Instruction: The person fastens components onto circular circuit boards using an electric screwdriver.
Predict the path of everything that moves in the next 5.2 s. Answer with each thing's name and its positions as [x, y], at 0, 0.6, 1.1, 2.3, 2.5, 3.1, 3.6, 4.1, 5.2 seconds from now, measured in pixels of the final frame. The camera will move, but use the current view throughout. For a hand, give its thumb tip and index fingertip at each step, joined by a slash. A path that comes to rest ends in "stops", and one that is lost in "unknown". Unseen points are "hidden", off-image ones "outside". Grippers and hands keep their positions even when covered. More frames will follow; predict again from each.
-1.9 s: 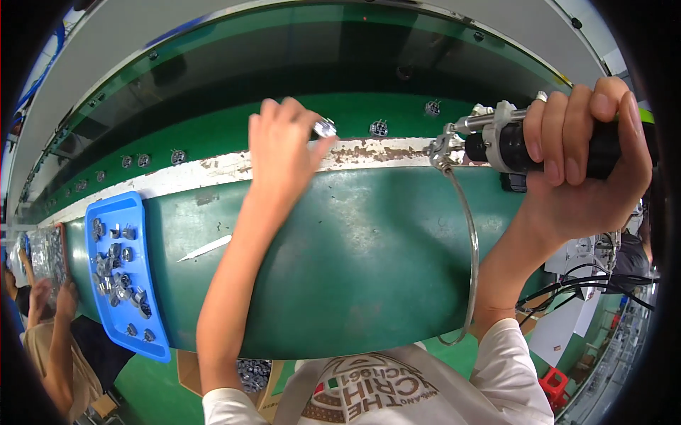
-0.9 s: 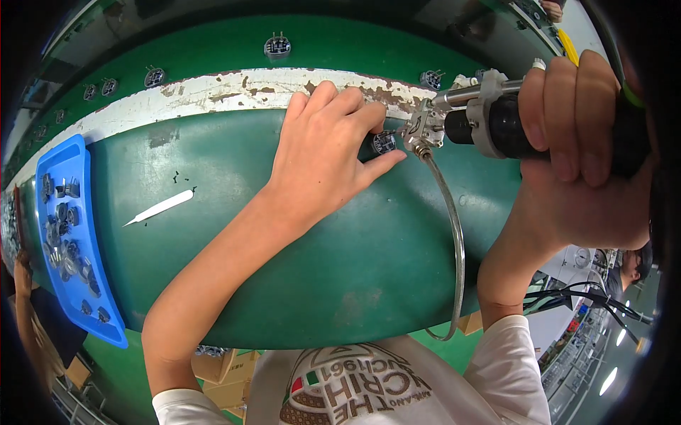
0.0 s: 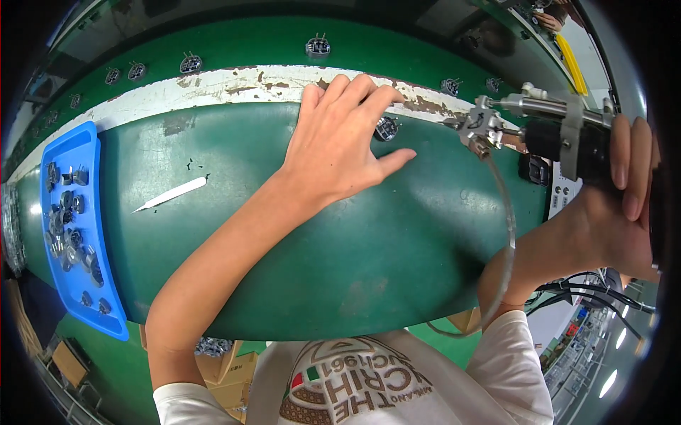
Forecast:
black electric screwdriver: [575, 147] [509, 113] [496, 99] [591, 143] [571, 144] [511, 123] [498, 113] [515, 108] [509, 121]
round circuit board: [385, 130] [394, 129] [394, 129] [394, 172] stops
round circuit board: [318, 47] [318, 47] [318, 47] [392, 89] [391, 134] [394, 134] [394, 134] [391, 133] [382, 130]
left hand: [396, 141]/[392, 108] [391, 147]/[404, 100] [393, 146]/[402, 99] [402, 103]/[396, 80] [382, 148]/[390, 122] [379, 150]/[405, 109] [380, 150]/[397, 110] [387, 148]/[400, 105] [389, 153]/[371, 120]

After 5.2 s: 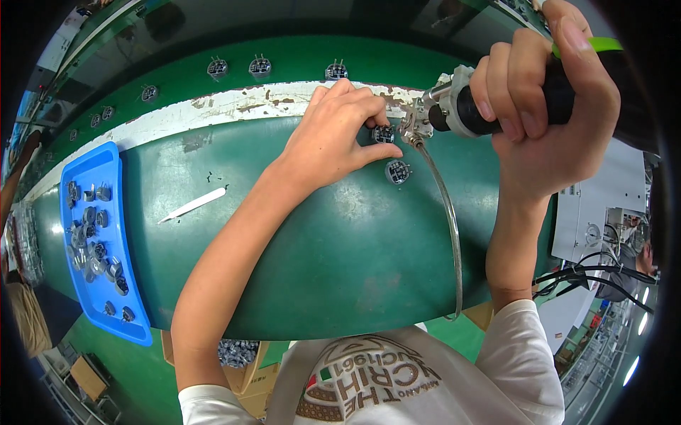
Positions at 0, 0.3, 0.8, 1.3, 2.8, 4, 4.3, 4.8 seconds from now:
black electric screwdriver: [479, 106] [473, 100] [573, 128] [561, 115] [461, 90] [485, 103] [480, 102] [478, 95]
round circuit board: [383, 134] [385, 132] [387, 170] stops
round circuit board: [336, 71] [336, 71] [354, 66] [369, 63] [391, 135] [386, 130] [385, 129] [379, 130]
left hand: [393, 155]/[372, 126] [393, 154]/[372, 127] [391, 127]/[372, 101] [376, 72]/[356, 57] [385, 146]/[377, 122] unknown
right hand: [591, 60]/[525, 11] [586, 58]/outside unknown

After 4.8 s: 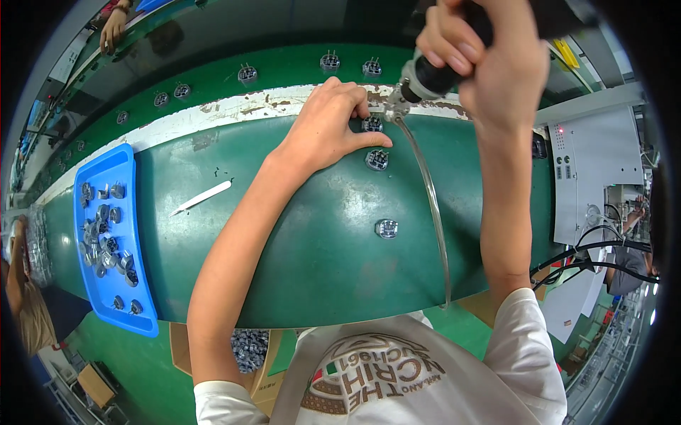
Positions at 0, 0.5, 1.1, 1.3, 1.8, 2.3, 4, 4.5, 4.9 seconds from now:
black electric screwdriver: [436, 72] [498, 90] [461, 85] [448, 89] [433, 89] [443, 88] [440, 83] [533, 107] [504, 95]
round circuit board: [371, 124] [357, 201] stops
round circuit board: [330, 62] [330, 62] [385, 130] [385, 129] [383, 130] [379, 128] [376, 126] [370, 165] [370, 165]
round circuit board: [247, 74] [247, 74] [247, 74] [247, 74] [247, 74] [247, 74] [247, 74] [247, 74] [368, 68]
left hand: [383, 148]/[356, 119] [358, 71]/[326, 54] [381, 147]/[375, 122] [382, 146]/[374, 121] [383, 146]/[369, 122] [382, 147]/[364, 122] [387, 149]/[360, 120] [381, 155]/[358, 114] [378, 76]/[354, 56]

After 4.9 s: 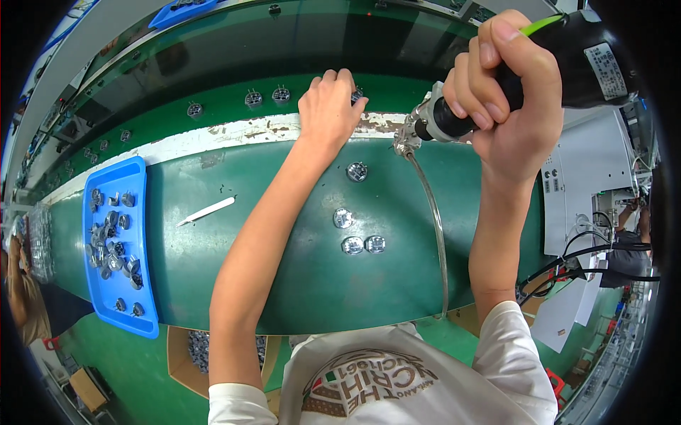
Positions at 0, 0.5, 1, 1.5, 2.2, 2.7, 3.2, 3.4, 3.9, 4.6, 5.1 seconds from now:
black electric screwdriver: [458, 115] [406, 115] [400, 116] [401, 117] [403, 117] [423, 115] [416, 124] [411, 125] [407, 124] [402, 119] [480, 140]
round circuit board: [356, 97] [369, 156] [369, 156] [369, 156] [369, 154] [366, 153] [363, 152] [361, 152] [361, 152] [362, 151] [346, 206]
left hand: [367, 103]/[346, 85] [369, 170]/[362, 148] [371, 172]/[361, 149] [369, 170]/[359, 149] [369, 171]/[360, 146] [369, 173]/[354, 143] unknown
right hand: [516, 28]/[495, 57] [453, 12]/[440, 56] [438, 11]/[425, 54] [434, 9]/[422, 50] [449, 9]/[410, 34] outside/[419, 18] [429, 4]/[428, 45] [421, 9]/[424, 52] [415, 10]/[420, 50] [405, 7]/[412, 44] [559, 33]/[518, 53]

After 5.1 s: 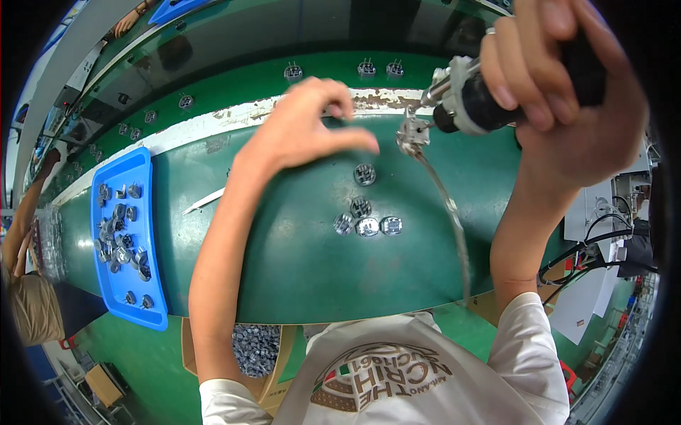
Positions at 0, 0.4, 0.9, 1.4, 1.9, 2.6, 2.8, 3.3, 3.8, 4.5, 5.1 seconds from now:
black electric screwdriver: [490, 98] [450, 71] [405, 90] [394, 89] [393, 86] [383, 87] [384, 80] [429, 92] [398, 84] [387, 81] [442, 80]
round circuit board: [294, 72] [310, 75] [366, 136] [368, 135] [367, 135] [367, 135] [370, 135] [357, 130] [356, 129] [355, 129] [359, 164]
left hand: [363, 137]/[333, 112] [326, 86]/[308, 74] [369, 153]/[361, 127] [373, 154]/[360, 127] [371, 152]/[363, 125] [369, 151]/[363, 126] [369, 147]/[368, 123] [369, 149]/[346, 118] [370, 148]/[344, 118] [371, 152]/[344, 120] [286, 74]/[256, 75]

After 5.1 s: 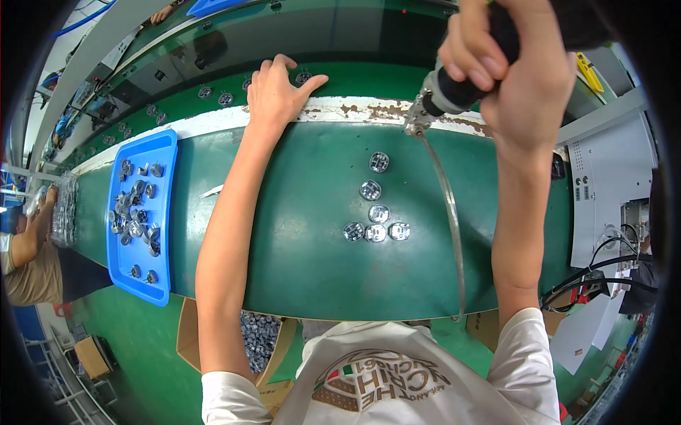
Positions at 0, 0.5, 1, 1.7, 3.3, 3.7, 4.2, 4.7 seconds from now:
black electric screwdriver: [460, 87] [451, 88] [418, 89] [407, 87] [439, 88] [417, 84] [409, 86] [404, 82]
round circuit board: [304, 79] [388, 135] [385, 137] [380, 137] [366, 133] stops
left hand: [322, 77]/[293, 73] [384, 148]/[384, 124] [389, 154]/[380, 130] [387, 151]/[385, 127] [391, 148]/[370, 123] [391, 149]/[364, 123] stops
right hand: outside outside outside/[409, 1] outside/[396, 7] outside outside outside outside/[390, 1]

